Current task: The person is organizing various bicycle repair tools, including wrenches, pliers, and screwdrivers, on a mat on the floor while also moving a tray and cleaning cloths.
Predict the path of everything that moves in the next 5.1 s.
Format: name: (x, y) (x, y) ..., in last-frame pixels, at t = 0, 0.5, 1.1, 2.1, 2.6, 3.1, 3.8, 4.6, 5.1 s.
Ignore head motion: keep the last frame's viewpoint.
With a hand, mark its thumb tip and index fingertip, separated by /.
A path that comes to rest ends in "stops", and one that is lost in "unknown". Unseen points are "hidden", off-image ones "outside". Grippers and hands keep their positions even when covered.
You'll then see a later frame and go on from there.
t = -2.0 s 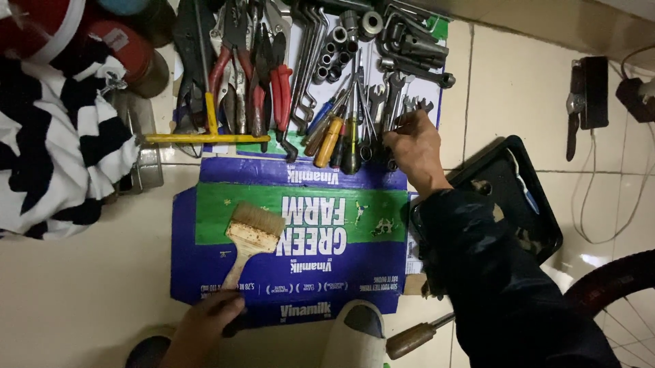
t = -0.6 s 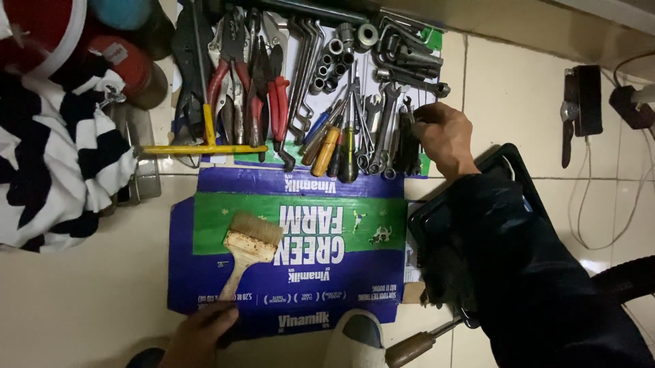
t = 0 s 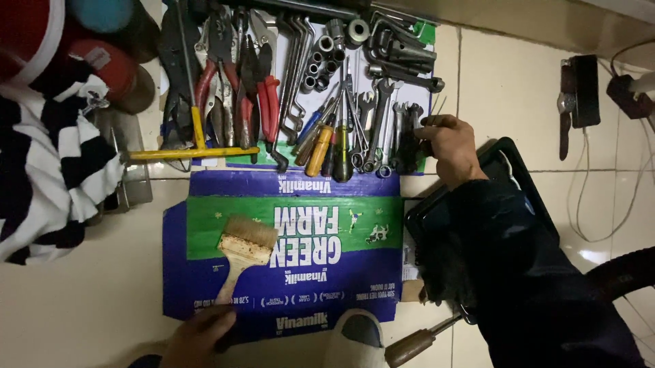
long steel combination wrench: (377, 125) (377, 125) (377, 125) (375, 114) (382, 122) (380, 122) (389, 117) hidden hidden
left hand: (229, 324)/(237, 311) (231, 325)/(236, 309) (228, 319)/(232, 316) (226, 332)/(230, 320) (223, 336)/(230, 317) (222, 345)/(227, 322) (222, 332)/(229, 317) (231, 315)/(214, 307) (251, 309)/(224, 303)
right hand: (415, 134)/(425, 127) (403, 146)/(411, 137) (395, 121)/(393, 112) (351, 144)/(356, 135) (369, 114)/(371, 113) (362, 113)/(369, 105) (360, 147)/(372, 135) (371, 142)/(373, 128) (416, 330)/(425, 339)

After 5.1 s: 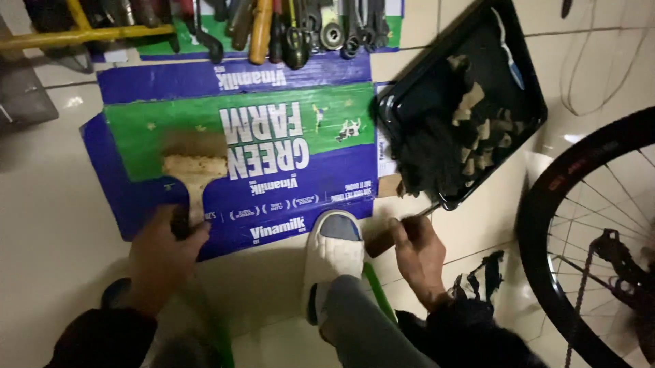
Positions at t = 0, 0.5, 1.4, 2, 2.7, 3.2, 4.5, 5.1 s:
wooden-handled paintbrush: (194, 176) (216, 204) (210, 203) (214, 183) stops
large screwdriver with brown wooden handle: (401, 230) (411, 270) (281, 17) outside stops
camouflage cloth: (450, 138) (450, 138) (450, 138) (450, 138) (342, 216) (266, 255) (228, 233) (230, 231)
black metal tray: (463, 102) (463, 102) (463, 102) (463, 102) (463, 102) (463, 102) (397, 147) (395, 147)
blue and white toothbrush: (508, 51) (508, 51) (508, 51) (508, 51) (508, 51) (508, 51) (508, 51) (431, 85)
left hand: (213, 218)/(186, 217) (241, 254)/(228, 257) (211, 264)/(209, 260) (224, 256)/(216, 249) (258, 248)/(246, 215) (168, 262)/(174, 225) (230, 249)/(207, 225) (229, 253)/(214, 232)
right hand: (391, 217)/(402, 224) (404, 260)/(408, 257) (263, 5)/outside (394, 133)/(435, 108) (329, 281)/(333, 227) (407, 178)/(423, 146) (336, 205)/(350, 204) (428, 107)/(436, 103)

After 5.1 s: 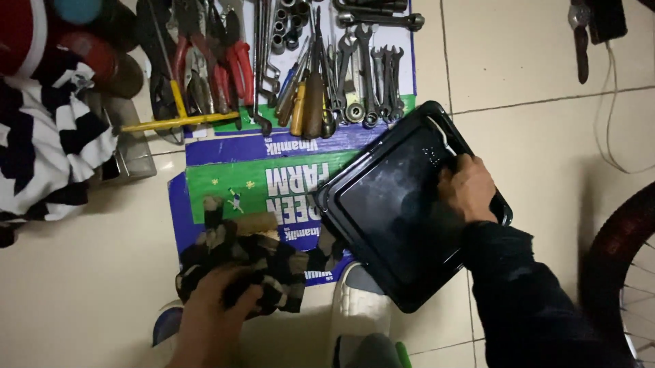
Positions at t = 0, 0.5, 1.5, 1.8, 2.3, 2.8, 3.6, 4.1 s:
camouflage cloth: (256, 264) (251, 262) (238, 267) (238, 263) (237, 268) (237, 267) (231, 271) (223, 280)
blue and white toothbrush: (450, 150) (446, 147) (278, 172) (263, 138) (254, 146) stops
left hand: (257, 289)/(248, 271) (259, 288)/(251, 270) (254, 290)/(250, 270) (248, 294)/(245, 277) (247, 299)/(243, 282) (247, 301)/(243, 283) (246, 297)/(245, 280) (192, 180)/(198, 198)
right hand: (446, 169)/(454, 165) (442, 167)/(448, 154) (291, 172)/(296, 171) (291, 134)/(316, 101) (283, 136)/(302, 93) (289, 135)/(291, 92) (345, 249)/(356, 244) (351, 251)/(361, 245)

